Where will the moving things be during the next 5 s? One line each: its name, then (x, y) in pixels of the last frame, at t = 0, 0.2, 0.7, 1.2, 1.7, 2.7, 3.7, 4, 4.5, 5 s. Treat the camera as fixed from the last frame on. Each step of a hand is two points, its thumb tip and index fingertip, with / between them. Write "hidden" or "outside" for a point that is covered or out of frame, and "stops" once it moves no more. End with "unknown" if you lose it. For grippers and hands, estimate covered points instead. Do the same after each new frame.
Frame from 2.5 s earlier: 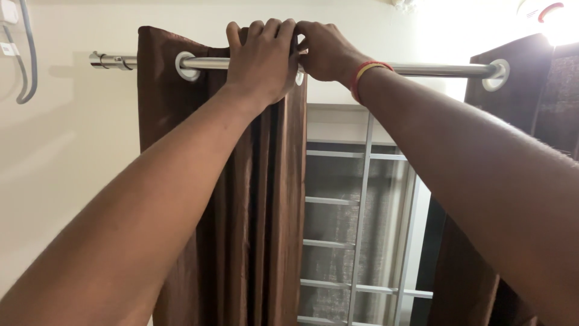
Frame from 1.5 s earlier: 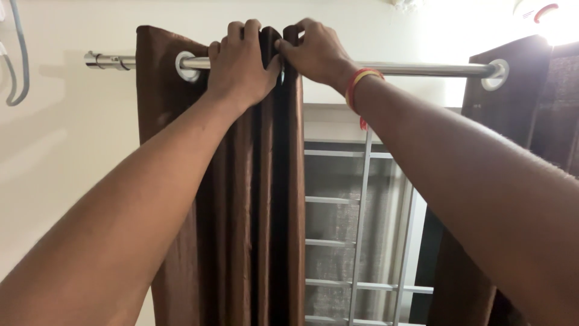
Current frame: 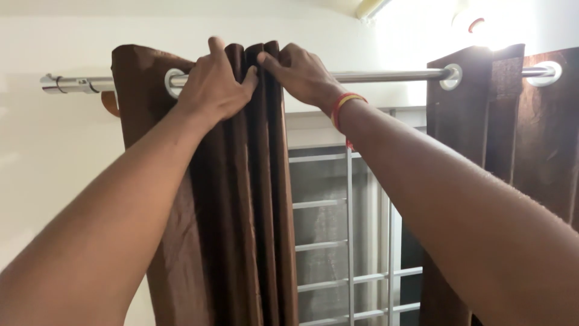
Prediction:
left hand: (253, 73)/(216, 38) (253, 66)/(215, 44) (265, 74)/(213, 56) (255, 76)/(219, 38) (248, 58)/(245, 27) (246, 57)/(248, 65) (252, 73)/(252, 46) (250, 78)/(244, 61) (252, 86)/(238, 42) (246, 79)/(229, 44)
right hand: (260, 55)/(284, 62) (265, 50)/(282, 55) (270, 50)/(276, 47) (267, 52)/(268, 35) (262, 37)/(263, 38) (271, 54)/(263, 48) (263, 63)/(261, 46) (258, 57)/(265, 49) (255, 60)/(255, 48) (248, 55)/(248, 50)

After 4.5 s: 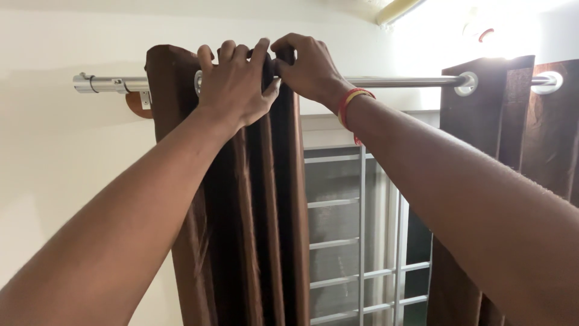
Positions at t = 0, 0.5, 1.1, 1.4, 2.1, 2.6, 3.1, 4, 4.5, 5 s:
brown eyelet curtain: (249, 204) (244, 205) (244, 207) (241, 207) (232, 208) (227, 211) (220, 212) (210, 213) stops
left hand: (275, 87)/(262, 43) (270, 80)/(253, 45) (259, 79)/(243, 48) (233, 70)/(221, 43) (214, 67)/(201, 50) (201, 74)/(189, 50) (198, 64)/(187, 46) (159, 80)/(135, 48) (154, 73)/(133, 42) (168, 66)/(147, 48)
right hand: (279, 61)/(278, 49) (272, 56)/(270, 51) (267, 59)/(260, 50) (262, 58)/(259, 52) (235, 63)/(227, 47) (220, 71)/(213, 54) (217, 63)/(206, 50) (191, 72)/(181, 49) (154, 57)/(165, 53) (172, 66)/(162, 49)

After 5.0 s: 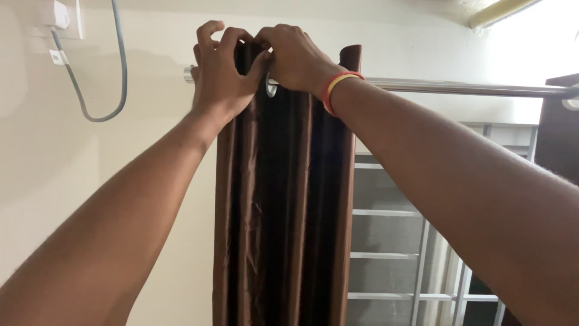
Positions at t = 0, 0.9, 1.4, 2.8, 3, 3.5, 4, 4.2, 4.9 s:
brown eyelet curtain: (282, 208) (280, 209) (284, 208) (278, 206) (280, 204) (272, 206) (269, 205) (269, 204) (256, 206)
left hand: (265, 60)/(249, 42) (262, 75)/(260, 46) (286, 84)/(265, 61) (326, 88)/(288, 60) (318, 86)/(293, 60) (301, 83)/(300, 43) (297, 79)/(289, 44) (302, 81)/(296, 53) (277, 79)/(220, 22)
right hand: (266, 60)/(259, 44) (284, 58)/(298, 63) (288, 37)/(291, 56) (316, 36)/(318, 31) (305, 42)/(305, 42) (307, 55)/(303, 39) (325, 70)/(324, 71) (306, 77)/(298, 71) (290, 87)/(277, 63)

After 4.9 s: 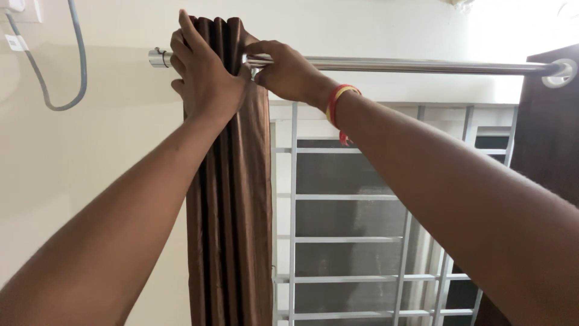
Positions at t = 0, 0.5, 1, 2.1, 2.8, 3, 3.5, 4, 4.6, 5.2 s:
brown eyelet curtain: (231, 197) (222, 199) (222, 204) (230, 213) (227, 223) (223, 227) (221, 252) (220, 265) (222, 248) (215, 235)
left hand: (246, 69)/(180, 10) (223, 85)/(181, 51) (226, 184)/(223, 174) (230, 282)/(228, 294) (235, 322)/(232, 318) outside/(229, 322) outside outside outside (238, 285)/(197, 258)
right hand: (260, 77)/(246, 52) (251, 103)/(234, 78) (229, 210)/(219, 173) (240, 291)/(248, 290) outside/(254, 313) outside outside outside outside outside/(256, 288)

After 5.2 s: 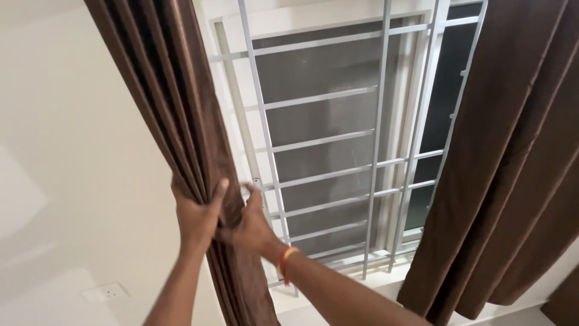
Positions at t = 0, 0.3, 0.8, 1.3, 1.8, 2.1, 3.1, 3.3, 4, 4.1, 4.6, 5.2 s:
brown eyelet curtain: (192, 145) (185, 136) (171, 133) (180, 139) (178, 124) (188, 136) (206, 153) (209, 158) (222, 162) (224, 167) (217, 195) (204, 195)
left hand: (226, 183)/(181, 170) (218, 160)/(184, 142) (184, 176)/(180, 165) (184, 88)/(140, 75) (216, 151)/(175, 124) (222, 177)/(194, 155) (244, 261)/(235, 237) (254, 271)/(247, 250) (262, 272)/(264, 275) (263, 273)/(263, 267) (259, 293)/(264, 292) (222, 288)/(224, 280)
right hand: (218, 232)/(244, 185) (217, 216)/(213, 206) (142, 29)/outside outside (148, 122)/(191, 89) (183, 161)/(197, 162) (224, 241)/(229, 253) (235, 253)/(238, 261) (273, 294)/(278, 317) (276, 292)/(289, 313) (285, 288)/(269, 300) (334, 280)/(333, 284)

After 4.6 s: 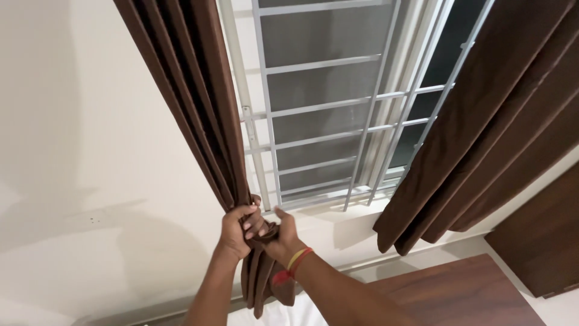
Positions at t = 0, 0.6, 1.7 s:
brown eyelet curtain: (204, 113) (189, 113) (226, 39)
left hand: (252, 208)/(256, 207) (217, 201)/(217, 195) (247, 139)/(242, 129)
right hand: (274, 207)/(259, 217) (318, 203)/(318, 206) (249, 79)/(214, 85)

